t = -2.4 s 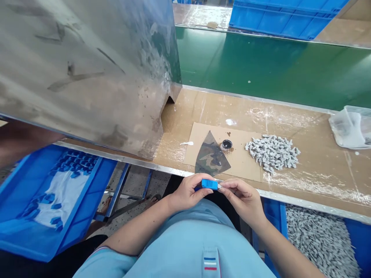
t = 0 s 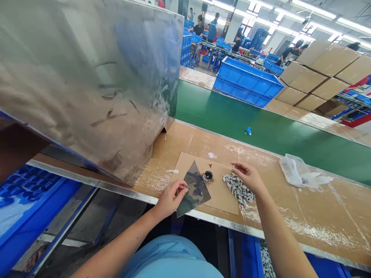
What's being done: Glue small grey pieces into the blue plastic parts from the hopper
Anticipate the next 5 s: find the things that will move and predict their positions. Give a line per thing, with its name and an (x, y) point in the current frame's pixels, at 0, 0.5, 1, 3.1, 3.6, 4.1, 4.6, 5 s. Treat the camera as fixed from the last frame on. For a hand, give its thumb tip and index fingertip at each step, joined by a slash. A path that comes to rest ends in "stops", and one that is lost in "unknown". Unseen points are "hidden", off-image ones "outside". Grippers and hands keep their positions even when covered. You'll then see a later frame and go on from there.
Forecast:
small grey piece: hidden (234, 188) (211, 201) hidden hidden (210, 197) (215, 184) (211, 175)
blue plastic part: hidden hidden hidden hidden (78, 160) (132, 212) (182, 202) (185, 199)
left hand: (185, 189)/(187, 188) (186, 189)/(187, 187) (205, 206)/(206, 202) (112, 140)/(114, 132) (90, 164)/(80, 155) (134, 225)/(135, 209) (188, 209)/(186, 198) (191, 206)/(188, 196)
right hand: (230, 169)/(228, 166) (235, 189)/(232, 182) (213, 205)/(210, 194) unknown

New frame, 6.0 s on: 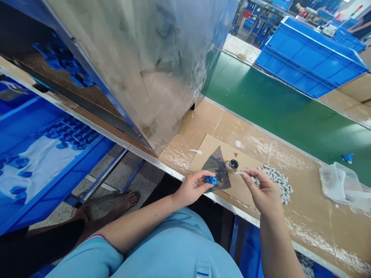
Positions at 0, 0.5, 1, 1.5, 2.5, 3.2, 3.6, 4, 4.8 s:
small grey piece: (239, 173) (222, 184) (223, 189) (221, 198) (221, 205) (221, 206) hidden hidden (226, 195)
blue plastic part: (211, 180) (215, 183) (217, 188) (216, 195) (225, 203) (228, 203) (229, 202) (236, 201) (235, 192)
left hand: (215, 186)/(215, 177) (216, 188)/(218, 179) (215, 191)/(221, 185) (215, 200)/(213, 198) (214, 206)/(212, 207) (217, 204)/(212, 207) (214, 210)/(213, 205) (220, 205)/(214, 205) (217, 195)/(221, 188)
right hand: (243, 173)/(242, 173) (226, 185)/(224, 184) (226, 192)/(223, 191) (222, 200)/(220, 200) (221, 208)/(219, 208) (223, 208)/(222, 219) (223, 204)/(223, 218) (227, 206)/(226, 217) (224, 198)/(223, 193)

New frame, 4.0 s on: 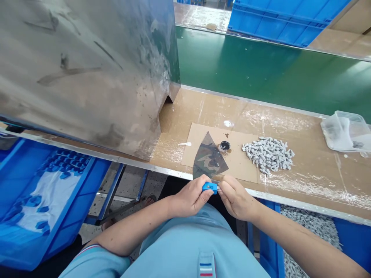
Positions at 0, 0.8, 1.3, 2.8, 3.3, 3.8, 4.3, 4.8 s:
small grey piece: hidden (217, 179) (266, 127) hidden hidden hidden hidden hidden
blue plastic part: (210, 187) (207, 177) (284, 109) hidden (262, 101) stops
blue plastic part: hidden hidden hidden hidden hidden (132, 177) (199, 169) (206, 166)
small grey piece: hidden hidden hidden hidden hidden (241, 146) (241, 156) (233, 155)
left hand: (212, 191)/(210, 192) (210, 182)/(212, 174) (197, 161)/(200, 158) (101, 102)/(96, 94) (95, 101)/(90, 89) (136, 183)/(132, 174) (202, 174)/(200, 166) (208, 170)/(210, 163)
right hand: (219, 191)/(222, 200) (217, 183)/(214, 179) (258, 123)/(264, 127) unknown

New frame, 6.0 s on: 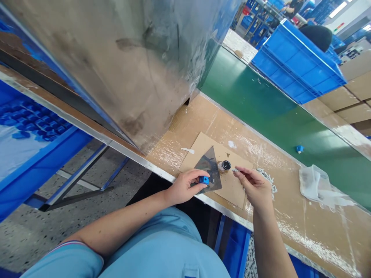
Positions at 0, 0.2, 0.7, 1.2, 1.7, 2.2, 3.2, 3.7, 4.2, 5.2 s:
blue plastic part: (204, 180) (204, 180) (204, 180) (204, 179) (206, 179) (208, 181) (208, 189) (207, 196) (205, 207) (209, 204)
small grey piece: (235, 171) (233, 167) (232, 166) (230, 166) (229, 177) (216, 182) (217, 190) (216, 201) (213, 210) hidden
left hand: (205, 185)/(209, 178) (205, 186)/(209, 178) (205, 185)/(209, 178) (205, 184)/(209, 177) (207, 183)/(211, 177) (210, 186)/(215, 179) (209, 195)/(209, 190) (209, 200)/(207, 198) (206, 215)/(205, 208) (211, 210)/(207, 205)
right hand: (236, 172)/(235, 168) (236, 169)/(232, 166) (234, 167)/(228, 165) (234, 168)/(229, 167) (232, 178)/(231, 174) (220, 185)/(217, 182) (219, 194)/(218, 192) (219, 203)/(213, 206) (217, 215)/(209, 219) (220, 210)/(217, 221)

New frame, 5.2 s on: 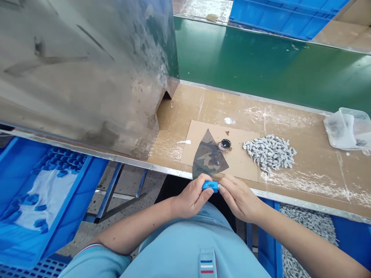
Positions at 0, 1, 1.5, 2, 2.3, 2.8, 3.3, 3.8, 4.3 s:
blue plastic part: (210, 186) (211, 183) (212, 183) (212, 186) (211, 178) (212, 177) (230, 170) (270, 85) (276, 90)
small grey piece: hidden hidden hidden hidden (221, 179) (222, 177) (240, 169) (277, 87) hidden
left hand: (211, 191)/(211, 188) (215, 184)/(214, 187) (214, 191)/(213, 185) (214, 190)/(215, 183) (215, 183)/(217, 176) (217, 182)/(217, 177) (216, 173)/(216, 160) (204, 158)/(207, 157) (206, 161)/(209, 160)
right hand: (220, 189)/(223, 200) (222, 182)/(222, 194) (220, 181)/(221, 194) (222, 183)/(222, 193) (223, 179)/(221, 179) (226, 180)/(223, 181) (242, 166)/(242, 168) (281, 81)/(278, 92) (252, 145)/(251, 144)

